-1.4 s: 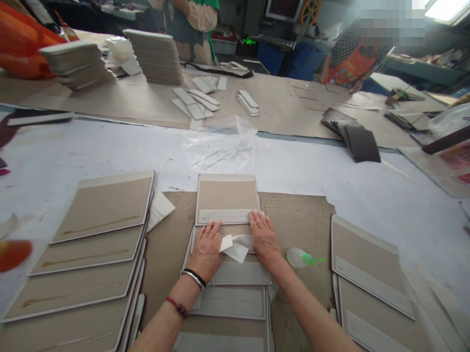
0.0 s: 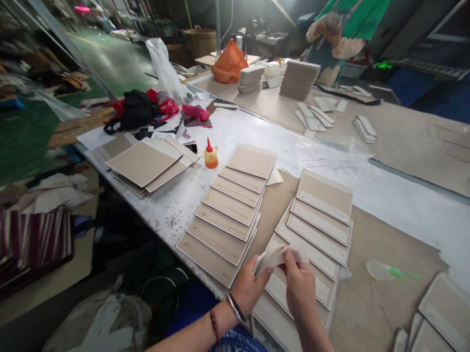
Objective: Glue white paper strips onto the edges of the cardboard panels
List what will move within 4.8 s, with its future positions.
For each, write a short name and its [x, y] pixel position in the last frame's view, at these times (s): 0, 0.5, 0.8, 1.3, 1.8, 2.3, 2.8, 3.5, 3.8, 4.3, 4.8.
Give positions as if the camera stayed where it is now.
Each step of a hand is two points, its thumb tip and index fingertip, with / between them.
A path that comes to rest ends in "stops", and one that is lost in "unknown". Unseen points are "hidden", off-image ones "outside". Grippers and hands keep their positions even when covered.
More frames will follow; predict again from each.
bundle of white paper strips: [269, 260] [186, 245] [173, 249] [164, 279] [174, 273] stops
white paper strip: hidden hidden [181, 288] [193, 265] [193, 265] [196, 264] [202, 258] stops
left hand: [272, 267]/[271, 264] [191, 256]/[187, 261] [174, 252]/[177, 255] [164, 263]/[165, 268] [171, 257]/[174, 262] [174, 256]/[177, 262] [173, 258]/[173, 265] stops

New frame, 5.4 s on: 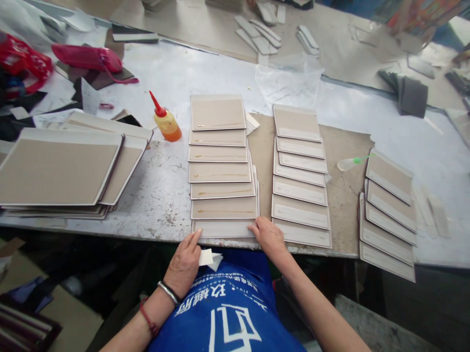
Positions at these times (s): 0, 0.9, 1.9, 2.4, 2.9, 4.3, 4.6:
bundle of white paper strips: [209, 259] [205, 246] [202, 257] [189, 247] [164, 236] [197, 245] [200, 244]
white paper strip: hidden hidden [227, 238] [214, 231] [201, 233] [215, 210] [216, 208]
left hand: [193, 250]/[198, 256] [204, 248]/[208, 251] [223, 249]/[217, 244] [206, 246]/[206, 235] [180, 238]/[184, 233] [190, 231]/[193, 235] [191, 229]/[195, 234]
right hand: [251, 227]/[256, 229] [254, 227]/[255, 231] [224, 242]/[228, 245] [228, 217]/[229, 224] unknown

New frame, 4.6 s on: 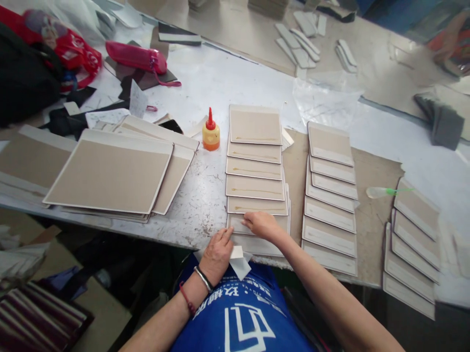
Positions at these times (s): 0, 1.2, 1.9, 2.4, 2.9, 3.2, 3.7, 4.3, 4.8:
bundle of white paper strips: [238, 260] [237, 261] [237, 260] [238, 259] [221, 231] [220, 233] [225, 229] [221, 223] [237, 235]
white paper strip: hidden hidden hidden hidden hidden hidden [239, 217] [256, 226] [254, 211]
left hand: [230, 244]/[232, 248] [231, 247]/[232, 251] [230, 247]/[232, 251] [227, 246]/[231, 252] [234, 237]/[230, 246] [233, 241]/[229, 241] [235, 229]/[236, 235] [234, 224]/[231, 222] [232, 222]/[232, 226]
right hand: [243, 222]/[246, 225] [280, 227]/[284, 227] [281, 229]/[285, 227] [290, 228]/[288, 230] [243, 240]/[244, 236] [233, 228]/[229, 234] [243, 218]/[244, 224] [247, 217]/[257, 222] [246, 204]/[247, 209]

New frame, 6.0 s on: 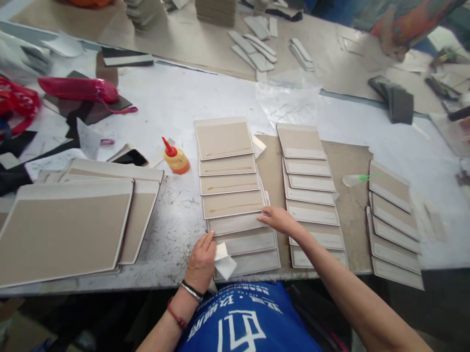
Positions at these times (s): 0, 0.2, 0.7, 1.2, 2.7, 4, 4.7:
white paper strip: [238, 224] [241, 224] [245, 225] [248, 224] [243, 228] [246, 228] [247, 224]

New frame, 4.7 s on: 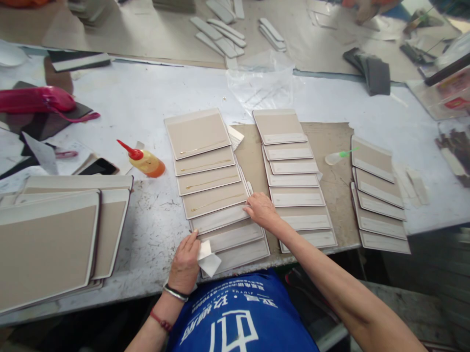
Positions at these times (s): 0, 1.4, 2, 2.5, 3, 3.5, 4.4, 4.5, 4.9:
bundle of white paper strips: [208, 257] [185, 245] [189, 246] [188, 245] [196, 245] [199, 245] [213, 252] [209, 249] [203, 237]
white paper strip: hidden hidden [206, 229] [208, 225] [210, 227] [214, 224] [205, 204] [212, 206] [215, 202]
left hand: [195, 249]/[202, 248] [198, 242]/[202, 252] [207, 247]/[206, 245] [204, 235]/[205, 240] [211, 235]/[212, 252] [209, 237]/[211, 252] [209, 256]/[215, 255] [200, 250]/[207, 251] [191, 234]/[199, 236]
right hand: [245, 208]/[248, 207] [203, 247]/[205, 239] [203, 233]/[208, 239] [204, 230]/[209, 240] [210, 224]/[215, 235] [211, 216]/[210, 225] [200, 206]/[212, 205] [197, 209]/[210, 205] [197, 208]/[206, 203]

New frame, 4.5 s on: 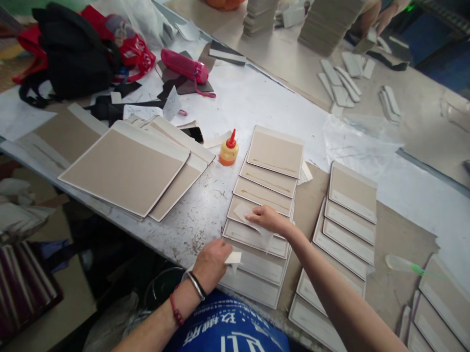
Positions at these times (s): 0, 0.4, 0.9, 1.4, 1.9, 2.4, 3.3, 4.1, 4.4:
bundle of white paper strips: [233, 259] [234, 244] [236, 242] stops
left hand: [225, 254]/[229, 260] [226, 234]/[230, 240] [228, 232]/[232, 238] [227, 231]/[231, 235] [228, 232]/[230, 236] [227, 232]/[232, 237] [225, 231]/[231, 236] [225, 232]/[230, 235] [244, 244]/[242, 244]
right hand: [247, 218]/[259, 223] [244, 215]/[256, 217] [242, 217]/[251, 220] [276, 222]/[279, 226] [275, 224]/[279, 226] [274, 224]/[278, 225] [262, 246]/[270, 230] [257, 236]/[258, 223] [244, 246]/[243, 234]

